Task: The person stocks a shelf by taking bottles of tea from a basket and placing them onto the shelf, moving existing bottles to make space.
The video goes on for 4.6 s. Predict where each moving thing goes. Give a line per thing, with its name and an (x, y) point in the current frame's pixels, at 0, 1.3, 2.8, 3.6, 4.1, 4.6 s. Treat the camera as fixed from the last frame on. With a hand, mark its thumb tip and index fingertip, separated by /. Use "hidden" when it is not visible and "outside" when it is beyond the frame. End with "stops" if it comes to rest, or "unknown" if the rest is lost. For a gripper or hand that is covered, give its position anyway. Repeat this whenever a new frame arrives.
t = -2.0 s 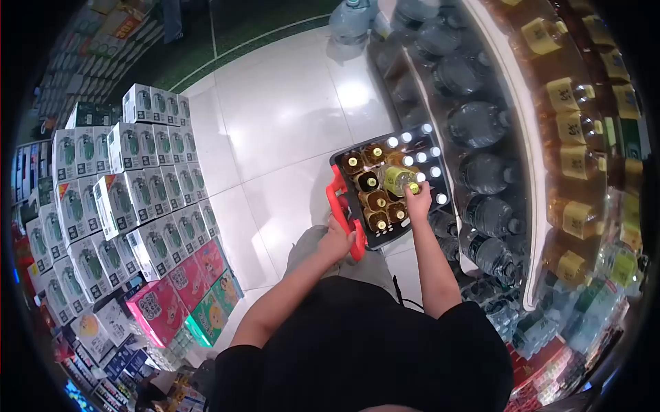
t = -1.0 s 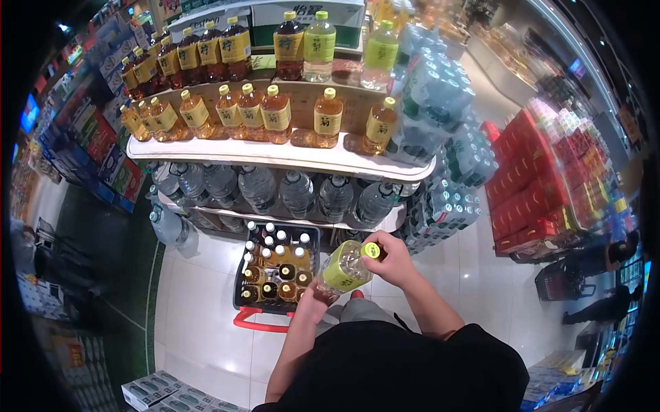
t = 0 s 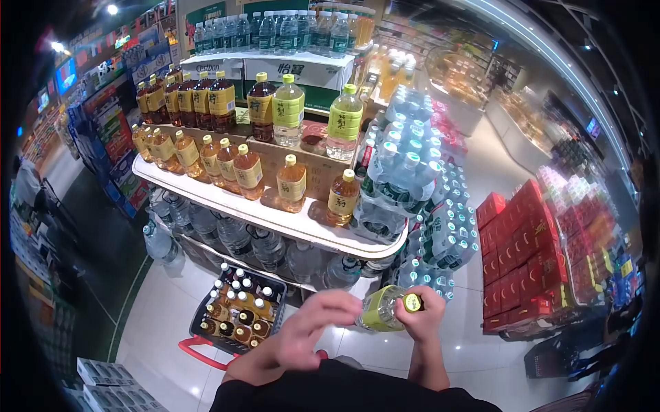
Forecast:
green-label pear drink bottle: (387, 308) (324, 180) (316, 117) stops
left hand: (322, 358)/(354, 320) (258, 181)/(271, 168) (285, 134)/(306, 143) (282, 134)/(303, 141) (284, 133)/(303, 142) (289, 139)/(305, 146)
right hand: (396, 302)/(407, 298) (304, 137)/(314, 132) (309, 85)/(323, 82) (324, 83)/(336, 78) (339, 93)/(345, 90) (337, 88)/(341, 73)

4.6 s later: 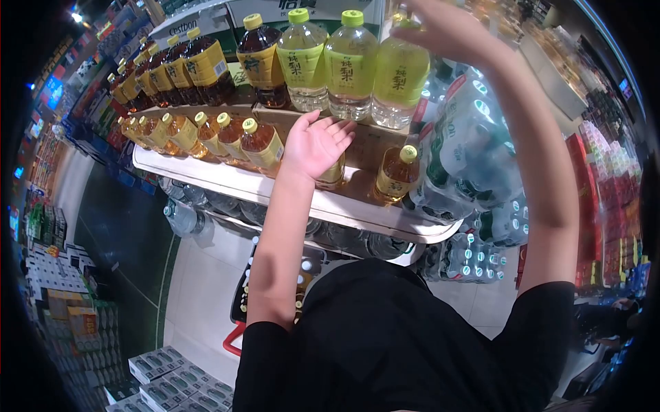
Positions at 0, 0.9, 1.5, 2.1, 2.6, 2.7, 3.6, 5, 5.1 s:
yellow-label amber tea bottle: hidden (297, 321) (297, 321) (297, 321) (294, 319) (294, 320) (290, 323) (362, 231) (364, 226)
left hand: (315, 111)/(341, 114) (307, 319)/(310, 322) (308, 320)/(311, 321) (309, 326)/(310, 325) (301, 315)/(296, 315) (300, 315)/(296, 316) (293, 325)/(293, 326) (354, 242)/(365, 195) (376, 274)/(379, 231)
right hand: (394, 28)/(396, 1) (365, 265)/(363, 257) (347, 271)/(343, 261) (341, 279)/(337, 269) (348, 273)/(345, 263) (349, 275)/(347, 265) (344, 274)/(334, 260) (360, 253)/(352, 208) (367, 242)/(362, 205)

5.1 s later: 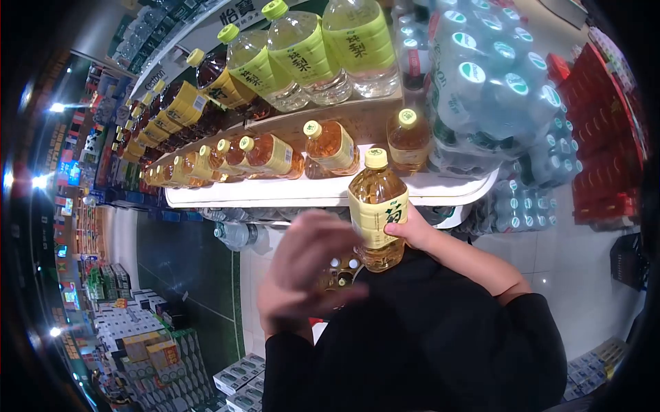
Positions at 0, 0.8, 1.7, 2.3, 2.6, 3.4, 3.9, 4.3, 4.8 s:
yellow-label amber tea bottle: (378, 211) (385, 196) (384, 190) (366, 189) (367, 181) (366, 163) (367, 152) (367, 146) (362, 144)
left hand: (369, 281)/(358, 238) outside (331, 238)/(346, 237) (349, 198)/(375, 190) (350, 195)/(375, 189) (352, 184)/(365, 175) (356, 175)/(367, 165) (352, 170)/(364, 157) (360, 175)/(368, 162)
right hand: (382, 230)/(373, 188) (381, 216)/(384, 174) (378, 215)/(388, 165) (366, 215)/(378, 163) (365, 206)/(379, 157) (370, 173)/(358, 140) (369, 138)/(357, 120) (369, 130)/(357, 111) (372, 133)/(355, 108)

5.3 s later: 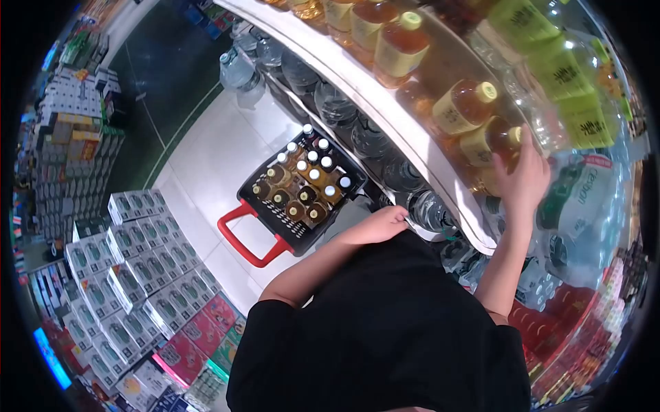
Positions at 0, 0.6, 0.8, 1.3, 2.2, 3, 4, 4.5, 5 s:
yellow-label amber tea bottle: (317, 213) (317, 213) (317, 213) (317, 212) (317, 210) (325, 209) (396, 153) (398, 132) (398, 97)
left hand: (406, 224)/(407, 215) (318, 231)/(315, 232) (318, 225)/(312, 221) (325, 213)/(313, 203) (319, 213)/(318, 215) (335, 234)/(337, 218) (334, 153)/(364, 147) (346, 180)/(351, 134) (364, 125)/(384, 119)
right hand: (501, 157)/(527, 125) (497, 151)/(520, 120) (497, 152)/(519, 121) (498, 153)/(520, 119) (385, 199)/(380, 179) (331, 228)/(322, 195) (430, 192)/(459, 117) (461, 111)/(445, 90) (421, 70)/(442, 46)

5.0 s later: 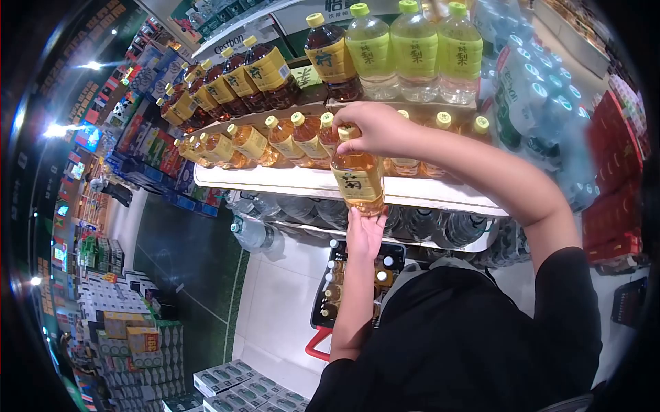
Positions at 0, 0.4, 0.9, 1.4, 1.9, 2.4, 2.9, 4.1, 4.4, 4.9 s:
yellow-label amber tea bottle: (358, 173) (370, 160) (370, 153) (372, 149) (371, 146) (370, 145) (368, 137) stops
left hand: (351, 206)/(361, 194) (349, 186)/(369, 183) (348, 173)/(369, 171) (351, 166)/(370, 162) (327, 166)/(344, 163) (331, 165)/(348, 163) (349, 162)/(369, 163) (397, 209)/(411, 206) (394, 296)/(396, 295) (404, 363)/(395, 358)
right hand: (341, 152)/(340, 128) (354, 147)/(351, 128) (361, 139)/(359, 127) (363, 131)/(360, 118) (376, 128)/(365, 109) (371, 121)/(364, 105) (412, 144)/(395, 110) (473, 191)/(473, 188) (495, 269)/(497, 264) (479, 335)/(478, 327)

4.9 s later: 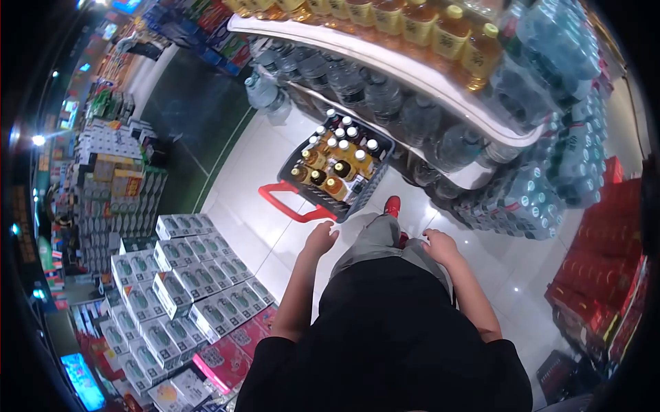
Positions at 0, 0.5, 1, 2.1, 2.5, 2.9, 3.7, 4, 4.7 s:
yellow-label amber tea bottle: (299, 173) (299, 173) (299, 173) (299, 173) (297, 167) (259, 146) (182, 100) (189, 83) (246, 21)
black shopping basket with red handle: (337, 167) (337, 167) (332, 165) (364, 181) stops
left hand: (338, 233)/(332, 224) (317, 257)/(318, 253) (259, 287)/(263, 290) (227, 219)/(230, 221) (216, 189)/(218, 191) (213, 151)/(217, 151) (186, 92)/(198, 95) (177, 95)/(184, 73) (245, 41)/(256, 38)
right hand: (422, 244)/(425, 236) (366, 257)/(368, 249) (266, 219)/(273, 206) (293, 175)/(302, 176) (290, 168)/(301, 166) (253, 149)/(263, 145) (164, 101)/(166, 94) (193, 70)/(195, 74) (228, 5)/(229, 3)

